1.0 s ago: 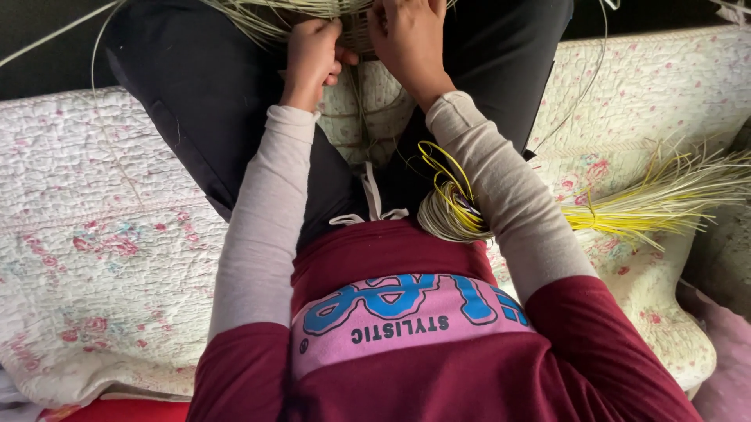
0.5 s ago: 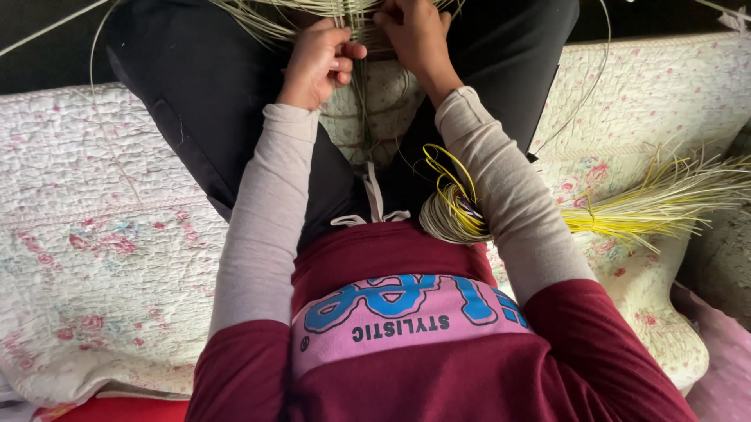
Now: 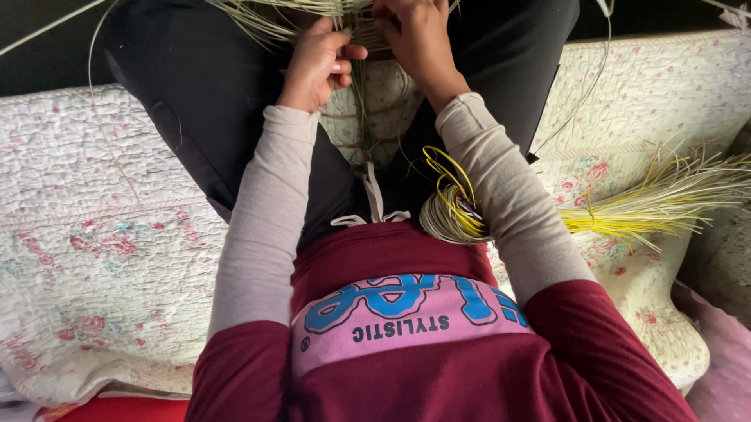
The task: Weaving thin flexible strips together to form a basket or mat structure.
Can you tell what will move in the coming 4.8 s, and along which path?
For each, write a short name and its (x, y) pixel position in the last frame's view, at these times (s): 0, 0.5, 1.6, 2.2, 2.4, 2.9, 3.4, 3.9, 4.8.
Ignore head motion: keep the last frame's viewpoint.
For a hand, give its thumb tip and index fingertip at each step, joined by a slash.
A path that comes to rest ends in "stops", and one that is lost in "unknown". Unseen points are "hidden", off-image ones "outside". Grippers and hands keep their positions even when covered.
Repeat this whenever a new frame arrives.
left hand: (345, 33)/(354, 22) (343, 33)/(353, 25) (343, 25)/(345, 28) (338, 24)/(342, 29) (331, 25)/(342, 24) (333, 20)/(336, 21) (326, 7)/(333, 16) (324, 28)/(321, 31) (45, 111)/(45, 112)
right hand: (382, 25)/(378, 15) (383, 14)/(385, 13) (369, 22)/(370, 16) (374, 23)/(375, 21) (370, 24)/(373, 21) (372, 16)/(373, 9) (370, 16)/(370, 10) (371, 16)/(370, 8) (454, 8)/(456, 5)

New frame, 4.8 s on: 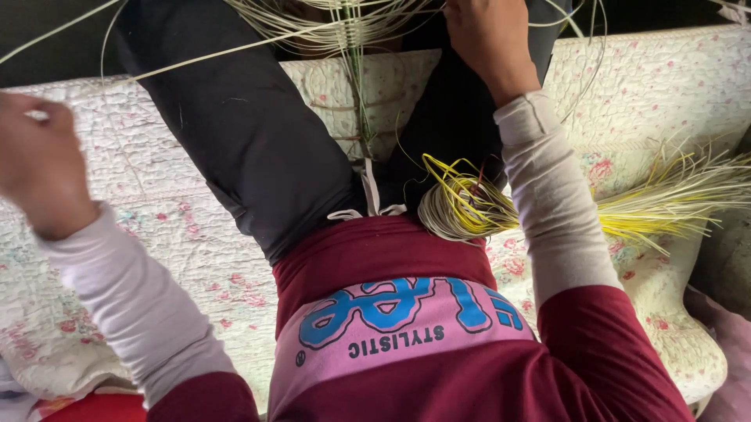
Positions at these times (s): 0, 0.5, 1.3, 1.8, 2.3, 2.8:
long cream weaving strip: (217, 54) (188, 21) (199, 24) (179, 24) (155, 51) (200, 22)
left hand: (46, 106)/(46, 107) (311, 19)/(314, 16) (324, 19)/(324, 24) (315, 17)/(312, 20) (300, 19)/(297, 21) (136, 20)/outside
right hand: (454, 5)/(456, 2) (442, 19)/(443, 12) (738, 10)/(747, 30) (368, 17)/(375, 5) outside (380, 4)/outside

